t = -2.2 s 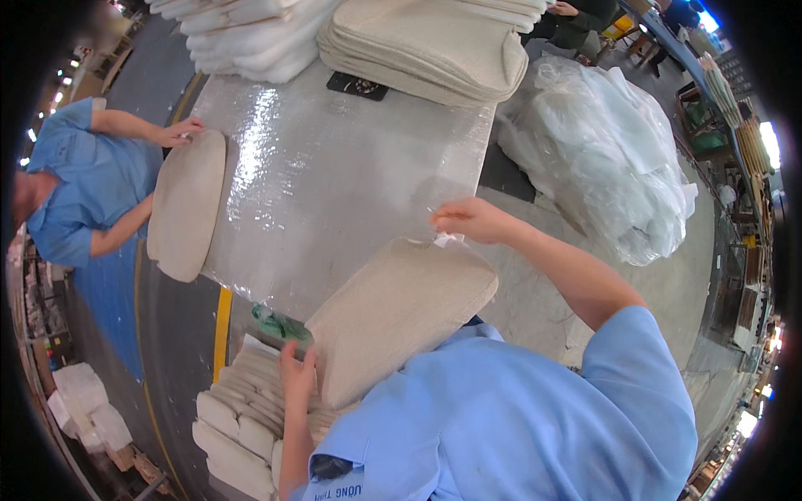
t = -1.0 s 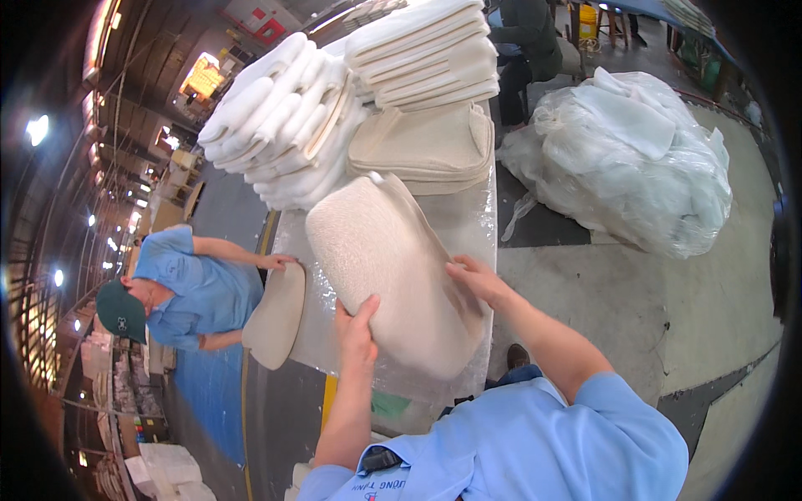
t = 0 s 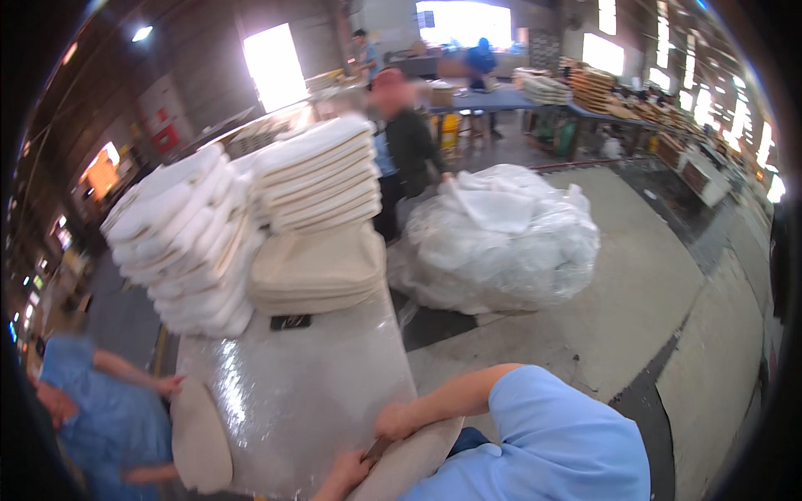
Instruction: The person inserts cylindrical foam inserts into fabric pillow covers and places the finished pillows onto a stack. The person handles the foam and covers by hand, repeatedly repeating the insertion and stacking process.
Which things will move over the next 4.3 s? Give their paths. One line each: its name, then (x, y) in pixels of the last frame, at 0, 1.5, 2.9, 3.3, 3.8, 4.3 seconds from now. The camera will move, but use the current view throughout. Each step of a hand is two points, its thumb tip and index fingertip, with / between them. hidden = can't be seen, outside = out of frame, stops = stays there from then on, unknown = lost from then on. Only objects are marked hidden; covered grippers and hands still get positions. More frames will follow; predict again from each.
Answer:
beige fabric cushion: (407, 463) (402, 449) (413, 442) (412, 441) (337, 384) (324, 385)
left hand: (374, 459)/(368, 455) (354, 441)/(348, 454) (346, 479)/(346, 486) (339, 477)/(345, 487) (255, 422)/(261, 404) (311, 434)/(293, 412)
right hand: (386, 440)/(385, 439) (383, 411)/(384, 407) (420, 396)/(448, 397) (409, 397)/(426, 401) (413, 357)/(410, 357) (409, 378)/(409, 358)

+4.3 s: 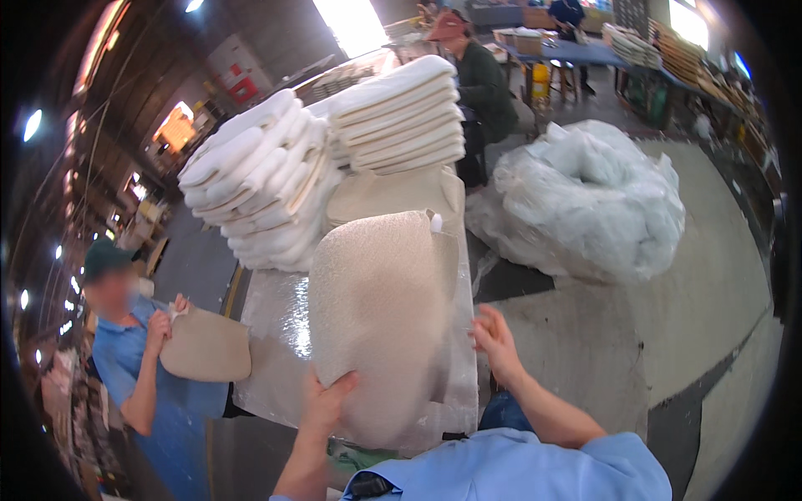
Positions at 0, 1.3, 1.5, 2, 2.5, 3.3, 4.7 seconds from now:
beige fabric cushion: (382, 326) (445, 401) (441, 400) (446, 393) (446, 396) (476, 403) (482, 417)
left hand: (358, 374)/(346, 350) (408, 451)/(406, 410) (401, 449)/(402, 405) (472, 370)/(471, 362) (506, 367)/(491, 364) (515, 376)/(504, 374) (522, 379)/(517, 378)
right hand: (474, 330)/(479, 310) (500, 378)/(494, 373) (489, 378)/(483, 372) (480, 383)/(477, 381) (474, 380)/(472, 383) (505, 380)/(498, 374) (535, 369)/(525, 367)

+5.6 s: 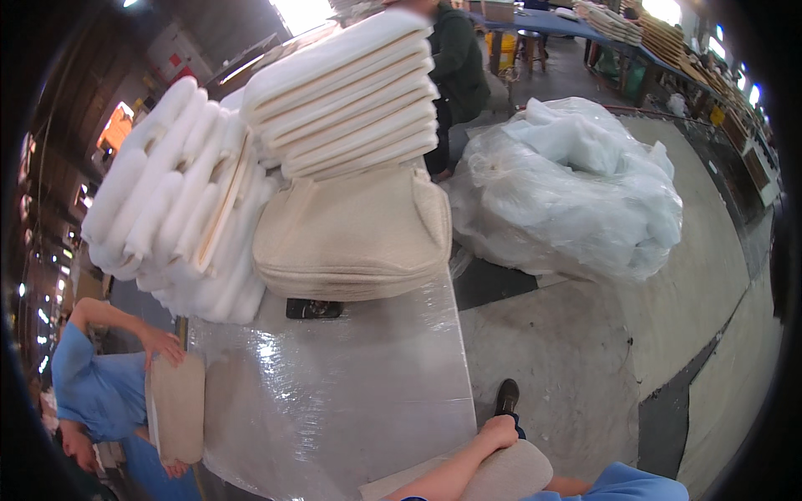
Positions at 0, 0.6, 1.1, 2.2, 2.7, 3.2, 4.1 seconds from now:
beige fabric cushion: (489, 478) (483, 482) (463, 489) (454, 479) (462, 480) (467, 470) (469, 476)
left hand: (512, 433)/(507, 431) (511, 434)/(501, 437) (508, 433)/(497, 441) (502, 422)/(490, 426) (530, 489)/(536, 458) (528, 453)/(524, 462) (512, 444)/(510, 442)
right hand: (527, 418)/(514, 419) (546, 428)/(527, 432) (529, 434)/(519, 433) (511, 433)/(491, 437) (495, 437)/(489, 436) (484, 437)/(478, 438) (498, 437)/(483, 438)

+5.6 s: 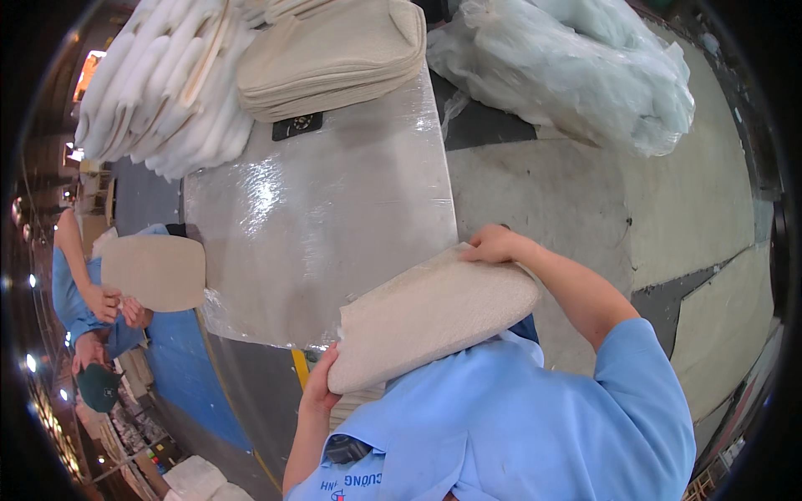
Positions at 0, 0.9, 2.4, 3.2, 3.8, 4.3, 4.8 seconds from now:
beige fabric cushion: (432, 316) (438, 305) (489, 205) (436, 248) (451, 263) (457, 276) (462, 281)
left hand: (332, 352)/(345, 345) (422, 267)/(408, 274) (419, 206)/(413, 203) (420, 240)/(408, 247) (438, 234)/(429, 244) (437, 237)/(426, 249) (471, 222)/(453, 233)
right hand: (464, 252)/(476, 254) (442, 244)/(450, 240) (468, 224)/(442, 220) (468, 241)/(450, 240) (489, 240)/(464, 238) (459, 256)/(462, 251) (476, 258)/(468, 249)

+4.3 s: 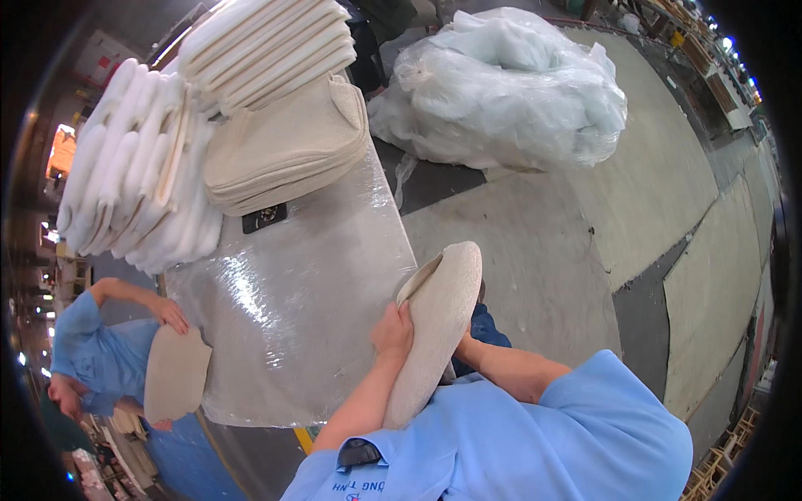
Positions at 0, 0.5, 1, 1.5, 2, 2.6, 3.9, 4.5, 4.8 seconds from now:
beige fabric cushion: (434, 332) (439, 335) (444, 339) (449, 340) (456, 345) (438, 367) (445, 366) (449, 367) (447, 359)
left hand: (407, 302)/(399, 315) (434, 281)/(420, 295) (431, 284)/(421, 298) (461, 284)/(448, 293) (464, 285)/(457, 294) (449, 300)/(440, 309) (452, 307)/(445, 314) (451, 308)/(450, 294) (460, 294)/(461, 288)
right hand: (432, 313)/(433, 308) (447, 311)/(438, 305) (448, 305)/(433, 301) (465, 310)/(453, 303) (462, 318)/(452, 317) (477, 307)/(468, 311) (456, 300)/(461, 309) (454, 321)/(450, 327) (445, 322)/(440, 329)

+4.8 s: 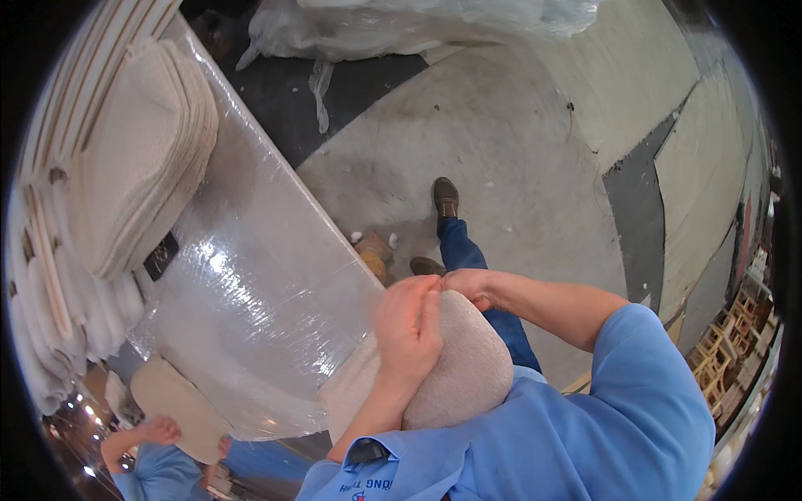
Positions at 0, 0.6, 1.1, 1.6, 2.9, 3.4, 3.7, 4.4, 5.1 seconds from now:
beige fabric cushion: (439, 369) (431, 371) (431, 377) (427, 374) (383, 396) (395, 399) (391, 377) (382, 401) (393, 376)
left hand: (437, 295)/(438, 280) (439, 292)/(444, 291) (429, 297)/(430, 285) (425, 295)/(425, 277) (378, 437)/(352, 415) (389, 446)/(362, 427) (378, 433)/(355, 415) (376, 442)/(353, 422) (367, 388)/(344, 366)
right hand: (425, 300)/(421, 308) (429, 286)/(422, 296) (466, 256)/(452, 268) (474, 241)/(455, 251) unknown

